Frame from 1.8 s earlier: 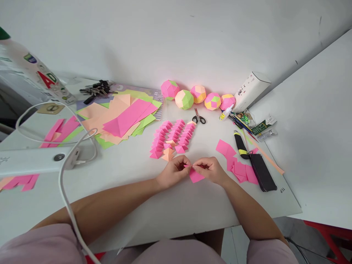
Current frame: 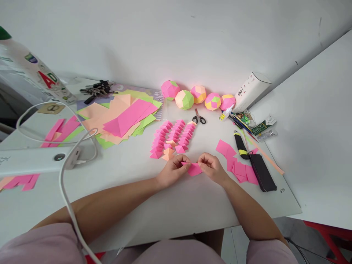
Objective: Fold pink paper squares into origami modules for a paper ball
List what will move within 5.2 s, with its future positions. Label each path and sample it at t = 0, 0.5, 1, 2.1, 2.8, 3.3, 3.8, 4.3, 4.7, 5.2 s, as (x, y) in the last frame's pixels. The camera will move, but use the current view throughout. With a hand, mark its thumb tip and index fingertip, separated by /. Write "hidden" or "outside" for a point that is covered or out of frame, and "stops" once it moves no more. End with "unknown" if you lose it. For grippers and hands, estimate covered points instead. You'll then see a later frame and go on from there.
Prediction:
left hand: (193, 163)/(189, 167) (192, 161)/(188, 165) (186, 154)/(184, 160) (192, 161)/(185, 157) (193, 164)/(193, 153) (193, 165)/(195, 154) (194, 164)/(196, 157) (193, 164)/(198, 164) (193, 166)/(195, 170) (194, 167)/(191, 173)
right hand: (199, 165)/(202, 166) (196, 164)/(197, 164) (199, 159)/(201, 163) (191, 169)/(190, 162) (193, 163)/(197, 167) (194, 163)/(193, 168) (195, 163)/(193, 166) (196, 162)/(194, 160) (196, 162)/(196, 163) (196, 162)/(198, 164)

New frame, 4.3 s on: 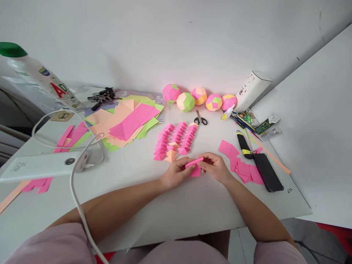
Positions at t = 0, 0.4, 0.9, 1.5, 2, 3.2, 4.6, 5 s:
left hand: (196, 165)/(201, 165) (196, 166)/(197, 171) (196, 168)/(194, 174) (197, 168)/(193, 174) (197, 168)/(193, 175) (195, 164)/(193, 168) (192, 162)/(189, 165) (196, 166)/(193, 169)
right hand: (198, 163)/(197, 160) (198, 163)/(199, 164) (199, 163)/(200, 164) (202, 160)/(202, 165) (198, 164)/(198, 165) (197, 164)/(196, 166) stops

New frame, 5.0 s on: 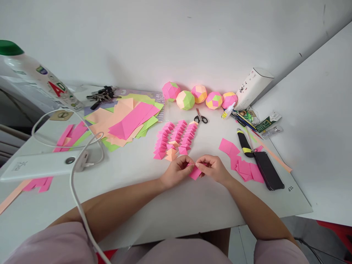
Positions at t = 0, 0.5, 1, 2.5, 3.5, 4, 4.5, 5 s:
pink paper square: (196, 172) (194, 170) (194, 167) (197, 166) (198, 157) (194, 163) (197, 162) (198, 155)
left hand: (196, 164)/(193, 168) (195, 164)/(190, 166) (192, 159)/(188, 163) (193, 161)/(189, 165) (194, 161)/(190, 161) (197, 166)/(195, 158) (194, 159)/(193, 168) (191, 156)/(194, 168)
right hand: (196, 164)/(196, 167) (201, 162)/(202, 164) (201, 156)/(202, 160) (206, 151)/(206, 158) (201, 158)/(202, 158) (198, 160)/(201, 165) (202, 155)/(203, 159) (204, 156)/(205, 157)

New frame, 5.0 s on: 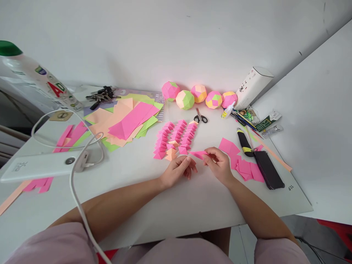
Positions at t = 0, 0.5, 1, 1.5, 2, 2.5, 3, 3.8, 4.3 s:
left hand: (191, 156)/(194, 168) (191, 155)/(192, 166) (194, 159)/(192, 167) (197, 163)/(196, 165) stops
right hand: (204, 156)/(205, 157) (199, 164)/(195, 164) (198, 163)/(194, 163) (198, 161)/(198, 165) (199, 162)/(199, 165) (199, 162)/(199, 165) (198, 160)/(197, 160) (197, 160)/(201, 167) (197, 162)/(198, 166)

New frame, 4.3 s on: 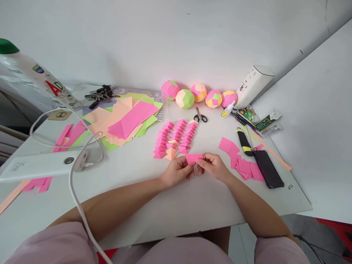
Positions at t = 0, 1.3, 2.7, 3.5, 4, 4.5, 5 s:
left hand: (197, 163)/(195, 167) (196, 162)/(193, 168) (195, 160)/(187, 159) (196, 163)/(192, 164) (194, 164)/(198, 156) stops

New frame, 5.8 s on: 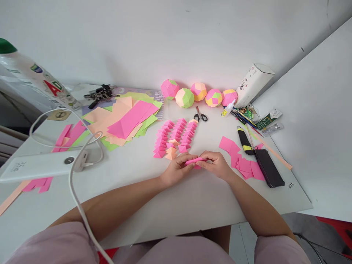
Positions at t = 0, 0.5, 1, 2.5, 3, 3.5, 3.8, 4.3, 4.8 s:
pink paper square: (195, 161) (196, 161) (196, 163) (197, 166) (198, 167) (198, 166) (199, 166) (197, 169) (196, 166)
left hand: (196, 163)/(201, 159) (195, 163)/(201, 161) (196, 164)/(198, 158) (197, 161)/(196, 162) (195, 160)/(192, 163) (192, 157)/(189, 162) (189, 154)/(187, 159) (198, 165)/(193, 166) (193, 160)/(190, 165)

